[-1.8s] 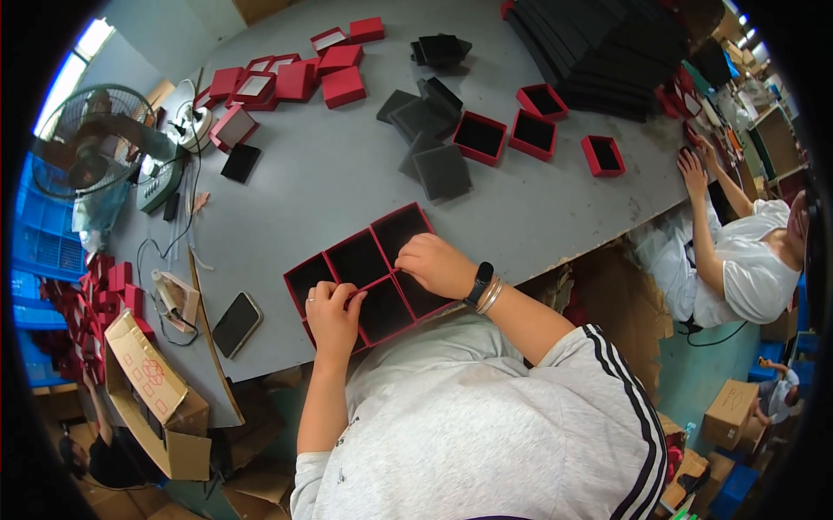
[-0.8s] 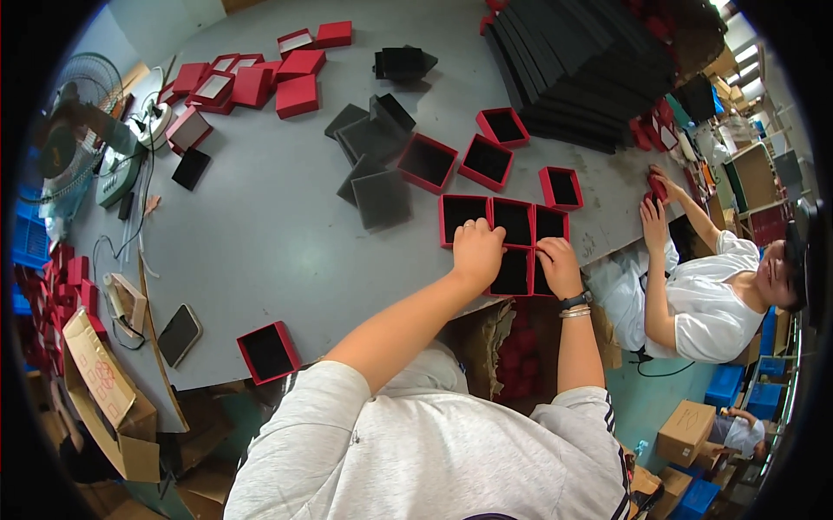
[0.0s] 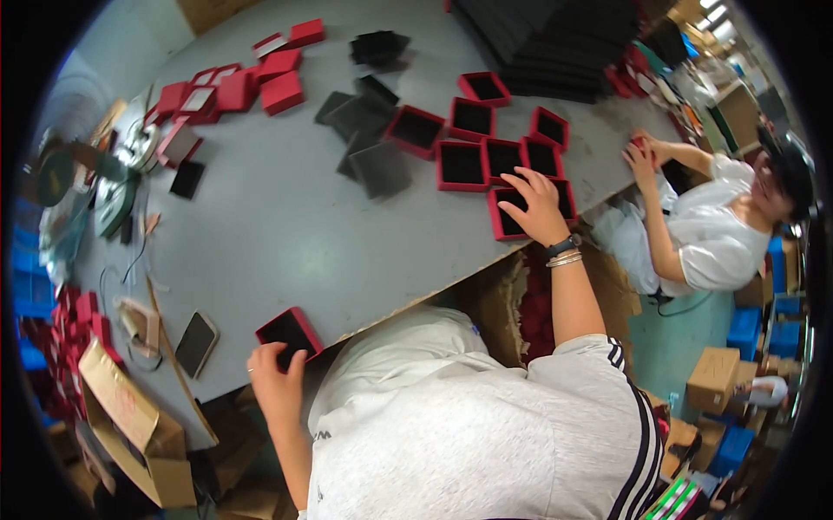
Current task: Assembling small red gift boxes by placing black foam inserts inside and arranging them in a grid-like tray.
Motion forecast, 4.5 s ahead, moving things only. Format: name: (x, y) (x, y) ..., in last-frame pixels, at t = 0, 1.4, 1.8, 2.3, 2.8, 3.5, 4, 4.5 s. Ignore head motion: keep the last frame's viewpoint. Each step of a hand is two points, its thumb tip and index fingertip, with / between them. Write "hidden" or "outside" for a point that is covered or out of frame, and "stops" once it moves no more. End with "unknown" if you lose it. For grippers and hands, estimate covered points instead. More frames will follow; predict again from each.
red box with foam insert: (288, 337) hidden (479, 155) stops
red box with foam insert: (415, 130) (428, 124) (451, 106) stops
small red box: (281, 92) (281, 92) (281, 92) (293, 86) (303, 130) (313, 223) (300, 295) (318, 298)
small red box: (280, 64) (280, 64) (280, 64) (280, 64) (279, 91) (278, 194) stops
black foam square: (380, 169) (380, 169) (380, 169) (380, 169) (380, 169) (424, 146) (413, 143) (309, 270)
left hand: (306, 349)/(287, 338) (274, 362)/(261, 352) (269, 348)/(262, 340) (275, 339)/(262, 331) (275, 344)/(261, 335) (332, 238)/(305, 202) (269, 319)/(250, 310) (332, 320)/(274, 277)
right hand: (511, 203)/(513, 177) (437, 144)/(433, 133) (453, 118)/(453, 104) (300, 99)/(305, 54) (271, 96)/(280, 78) (401, 197)/(410, 141) (422, 158)/(411, 130) (334, 266)/(318, 239)

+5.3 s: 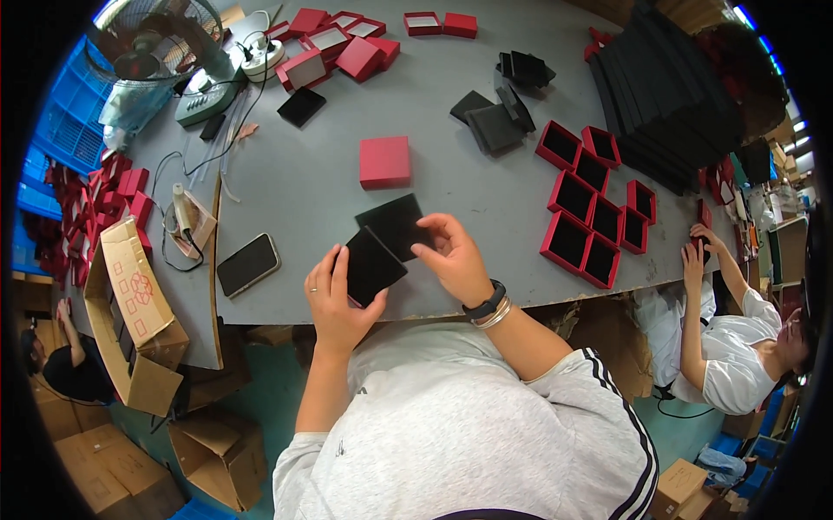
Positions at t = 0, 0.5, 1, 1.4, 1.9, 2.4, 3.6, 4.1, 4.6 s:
small red box: (368, 270) (358, 273) (367, 275) (369, 273) (376, 287) (394, 272) (445, 241) (460, 254) (458, 260)
small red box: (384, 162) (384, 162) (384, 162) (384, 162) (384, 162) (384, 162) (325, 199) stops
black foam square: (370, 266) (359, 268) (368, 274) (370, 271) (376, 285) (394, 269) (444, 240) (467, 254) (465, 260)
black foam square: (396, 224) (424, 303) (424, 326) (430, 335) (429, 321) (437, 314) (506, 292) (494, 294) (496, 294)
left hand: (379, 291)/(347, 248) (373, 295)/(340, 254) (371, 293)/(348, 258) (360, 285)/(349, 260) (373, 316)/(367, 307) (391, 310)/(397, 296) (341, 225)/(296, 204) (461, 269)/(464, 255) (463, 260)/(466, 255)
right hand: (414, 251)/(417, 222) (424, 272)/(398, 249) (408, 295)/(377, 261) (408, 301)/(376, 291) (414, 287)/(409, 279) (427, 288)/(419, 280) (487, 270)/(485, 243) (487, 270)/(482, 265) (489, 270)/(484, 263)

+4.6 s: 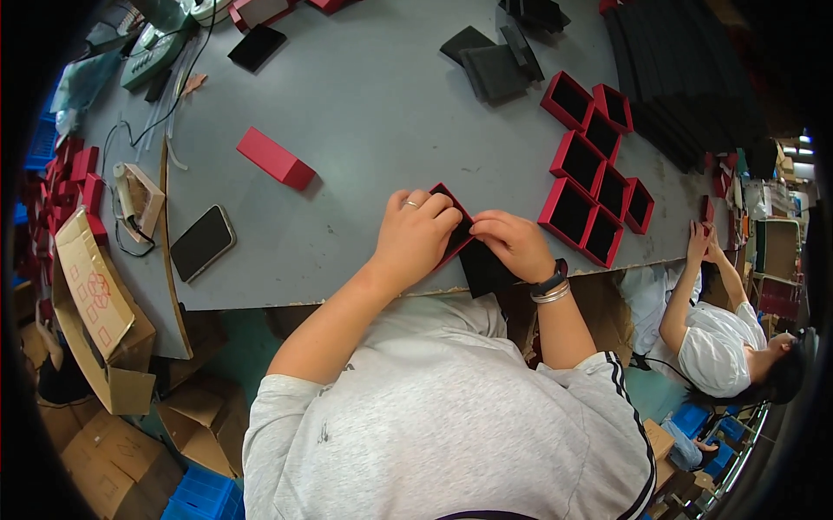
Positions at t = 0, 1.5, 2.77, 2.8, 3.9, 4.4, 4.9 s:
small red box: (442, 224) (530, 171) (531, 157) (530, 156) (564, 105) stops
small red box: (276, 159) (336, 192) (370, 219) (375, 221) (402, 242) (394, 238) (568, 165)
black foam square: (450, 224) (532, 170) (530, 154) (530, 153) (565, 104) stops
black foam square: (485, 268) (541, 241) (537, 214) (538, 213) (399, 241) (392, 240) (567, 162)
left hand: (450, 228)/(454, 221) (342, 226)/(313, 210) (369, 255)/(342, 218) (374, 259)/(343, 213) (401, 275)/(370, 209) (399, 273)/(363, 208) (376, 247)/(351, 196)
right hand: (479, 239)/(474, 231) (535, 213)/(559, 154) (515, 183)/(527, 130) (512, 177)/(523, 130) (399, 295)/(396, 242) (406, 288)/(390, 233) (549, 186)/(566, 162)

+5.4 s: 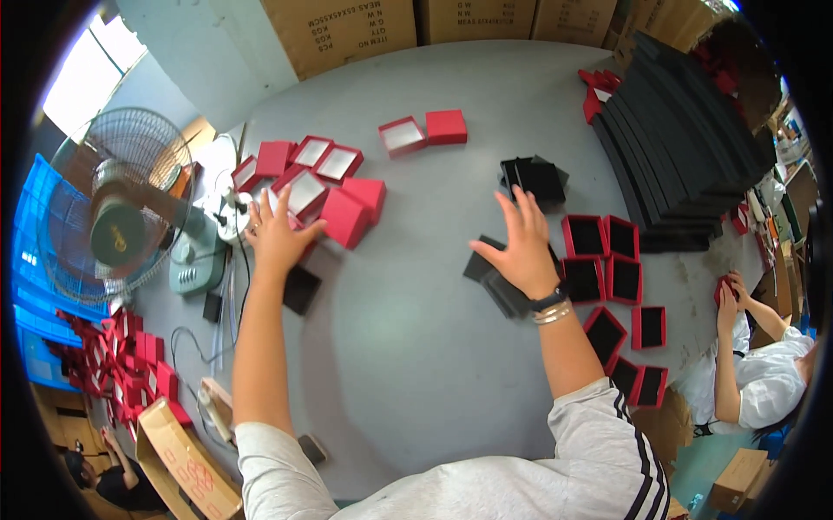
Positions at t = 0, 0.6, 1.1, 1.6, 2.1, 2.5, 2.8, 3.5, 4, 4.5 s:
small red box: (445, 126) (416, 143) (455, 193) stops
small red box: (402, 135) (390, 188) (455, 241) stops
small red box: (311, 152) (311, 152) (311, 152) (362, 162) (369, 196) stops
small red box: (338, 162) (334, 184) (401, 227) stops
small red box: hidden hidden hidden (340, 212) (366, 256) stops
small red box: (303, 194) (352, 233) (402, 292) stops
small red box: (366, 195) (395, 221) (462, 295) stops
small red box: (344, 217) (378, 266) (421, 320) (421, 320) (421, 320) (421, 320) (421, 320) (421, 320) (421, 320) (432, 332)
small red box: hidden (303, 214) (315, 319) stops
small red box: (245, 173) (245, 173) (246, 175) (294, 197) (296, 286) stops
small red box: hidden (291, 272) (273, 335) stops
small red box: (305, 268) (325, 285) (338, 369) stops
small red box: (273, 159) (273, 159) (284, 157) (329, 175) (329, 222) (318, 228) (325, 230) (344, 224) (324, 246) (417, 457)
small red box: hidden hidden hidden (572, 107) (572, 107) (587, 109) (464, 117) (373, 125) (522, 410) (488, 432)
left hand: (322, 230)/(284, 191) (335, 236)/(333, 217) (294, 148)/(270, 143) (339, 215)/(329, 197) (331, 223)/(320, 200) (318, 232)/(308, 207) (327, 235)/(315, 211) (353, 229)/(332, 207) (348, 277)/(345, 246) (432, 466)/(432, 453)
right hand: (470, 244)/(496, 192) (374, 183)/(377, 166) (347, 160)/(353, 137) (354, 197)/(349, 168) (472, 98)/(476, 89) (574, 113)/(590, 110) (546, 95)/(552, 88) (378, 146)/(388, 117) (554, 394)/(510, 390) (444, 324)/(455, 302)

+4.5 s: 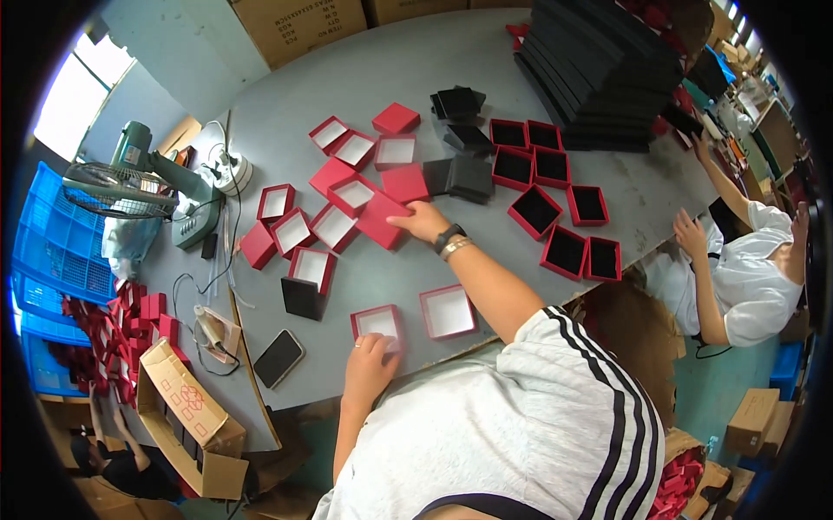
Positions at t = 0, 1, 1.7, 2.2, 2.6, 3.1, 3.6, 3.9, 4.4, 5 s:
small red box: (353, 194) (353, 194) (353, 194) (353, 194) (362, 206) (425, 261) (444, 258) (446, 257) (450, 251) (440, 270)
small red box: (384, 218) (444, 317) (423, 328) stops
small red box: (335, 226) (335, 226) (335, 226) (332, 225) (334, 241) (385, 281) (397, 272) (399, 268) (412, 272) (398, 286)
small red box: (310, 269) (310, 269) (312, 265) (322, 273) (326, 293) (345, 317) (362, 299) (363, 294) (368, 294) (355, 302)
small red box: (377, 329) (396, 326) (380, 345) stops
small red box: (448, 312) (495, 301) (460, 312) stops
left hand: (399, 353)/(396, 335) (432, 349)/(429, 345) (346, 282)/(319, 261) (343, 291)/(333, 280) (373, 327)/(358, 300) (381, 334)/(368, 307) (384, 327)/(393, 295) (384, 318)/(392, 291) (412, 307)/(408, 299) (394, 319)/(375, 298)
right hand: (397, 218)/(408, 205) (491, 318)/(473, 305) (372, 253)/(361, 237) (348, 229)/(328, 212) (360, 246)/(358, 244) (418, 304)/(411, 289) (440, 305)/(421, 284) (439, 307)/(427, 273) (433, 311)/(429, 259) (403, 246)/(418, 193)

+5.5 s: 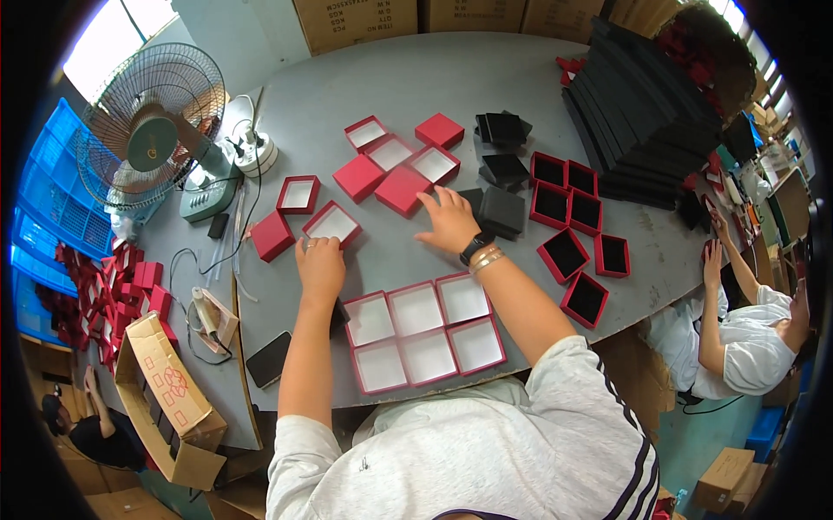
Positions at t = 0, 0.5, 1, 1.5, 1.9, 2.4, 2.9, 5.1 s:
small red box: (433, 164) (433, 164) (433, 164) (433, 164) (436, 160) (455, 234) (443, 245) (437, 264)
small red box: (404, 190) (397, 189) (401, 248) (400, 263) stops
small red box: (332, 226) (346, 274) (351, 275) stops
small red box: (271, 235) (271, 235) (271, 235) (271, 235) (271, 235) (277, 224) (308, 243) (341, 213)
left hand: (337, 253)/(334, 251) (348, 303)/(347, 288) (369, 296)/(369, 288) (376, 298)/(374, 278) (342, 250)/(318, 219) (287, 227)/(262, 214) (314, 246)/(280, 233) (328, 257)/(303, 225)
right hand: (419, 231)/(421, 191) (400, 214)/(408, 179) (411, 235)/(420, 228) (419, 259)/(428, 247) (428, 192)/(431, 178) (442, 270)/(448, 264) (472, 251)/(468, 238) (352, 246)/(338, 187)

